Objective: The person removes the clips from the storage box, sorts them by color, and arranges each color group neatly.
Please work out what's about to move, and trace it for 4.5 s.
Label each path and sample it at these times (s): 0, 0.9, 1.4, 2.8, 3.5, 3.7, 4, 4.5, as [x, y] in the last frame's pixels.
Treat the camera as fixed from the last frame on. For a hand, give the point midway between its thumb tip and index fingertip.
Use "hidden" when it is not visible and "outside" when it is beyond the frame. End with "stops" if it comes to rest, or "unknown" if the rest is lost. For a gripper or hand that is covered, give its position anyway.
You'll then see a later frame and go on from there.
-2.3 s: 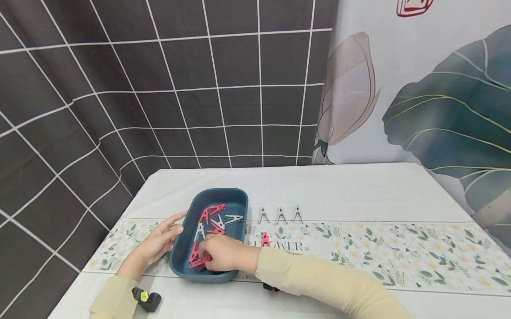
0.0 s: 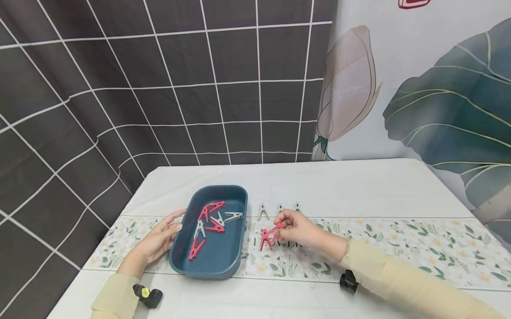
right hand: [280, 231] [285, 232] [283, 234] [251, 225] [215, 232] [205, 238] [198, 244] [192, 260]

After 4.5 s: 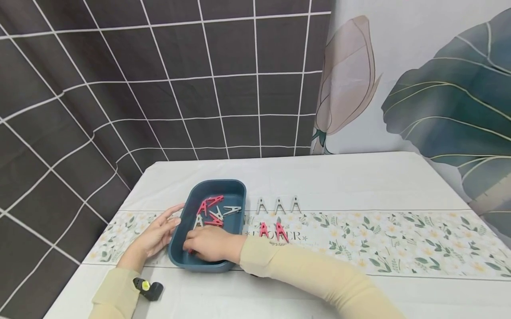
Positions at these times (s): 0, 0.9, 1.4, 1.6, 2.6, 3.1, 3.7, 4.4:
red clothes clip: hidden hidden hidden hidden [192, 244] [193, 238] [222, 226] [262, 212]
right hand: [192, 254] [195, 256] [197, 254] [195, 254] [188, 248] [189, 241] [219, 229] [262, 211]

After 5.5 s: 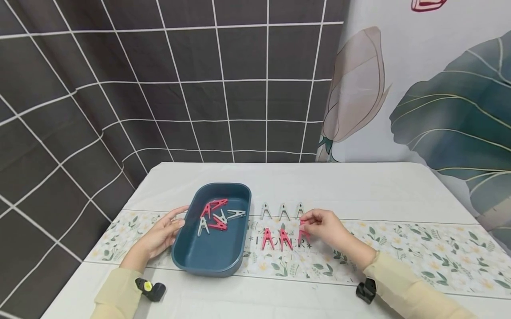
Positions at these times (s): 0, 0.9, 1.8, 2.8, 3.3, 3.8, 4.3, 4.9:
right hand: [305, 225] [306, 232] [302, 223] [244, 214] [222, 217] [216, 224] [223, 230] [224, 225]

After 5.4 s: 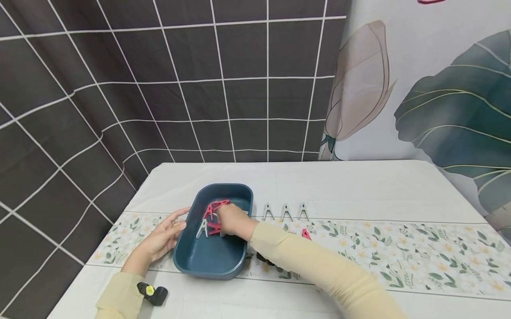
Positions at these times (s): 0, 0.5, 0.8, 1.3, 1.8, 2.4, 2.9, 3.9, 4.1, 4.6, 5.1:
red clothes clip: [215, 228] [215, 227] [219, 218] [229, 215] [247, 213] [271, 215] [298, 218] [329, 238] [331, 242] stops
right hand: [224, 232] [221, 226] [224, 218] [235, 214] [252, 209] [276, 211] [301, 213] [331, 232] [333, 238] stops

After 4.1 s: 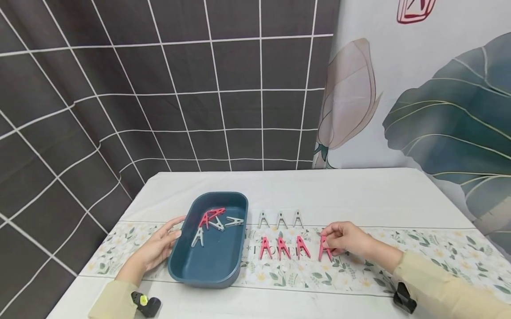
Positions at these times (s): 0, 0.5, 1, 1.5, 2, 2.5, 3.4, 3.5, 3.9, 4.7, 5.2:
white clothes clip: [234, 222] [234, 222] [234, 222] [234, 222] [234, 222] [234, 222] [234, 222] [234, 222] hidden hidden [222, 224]
right hand: [326, 243] [325, 245] [324, 245] [327, 238] [314, 220] [282, 209] [233, 212] [229, 215] [226, 220] [232, 224] [231, 223]

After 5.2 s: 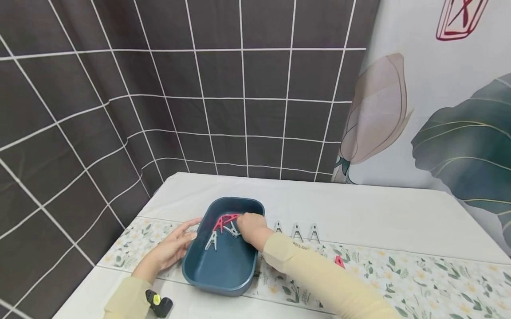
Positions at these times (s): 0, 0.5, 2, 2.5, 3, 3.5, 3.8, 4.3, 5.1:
white clothes clip: [236, 229] [238, 228] [282, 216] [301, 214] [318, 219] [326, 229] [329, 232] stops
right hand: [245, 229] [244, 223] [280, 218] [304, 213] [322, 216] [330, 223] [333, 226] stops

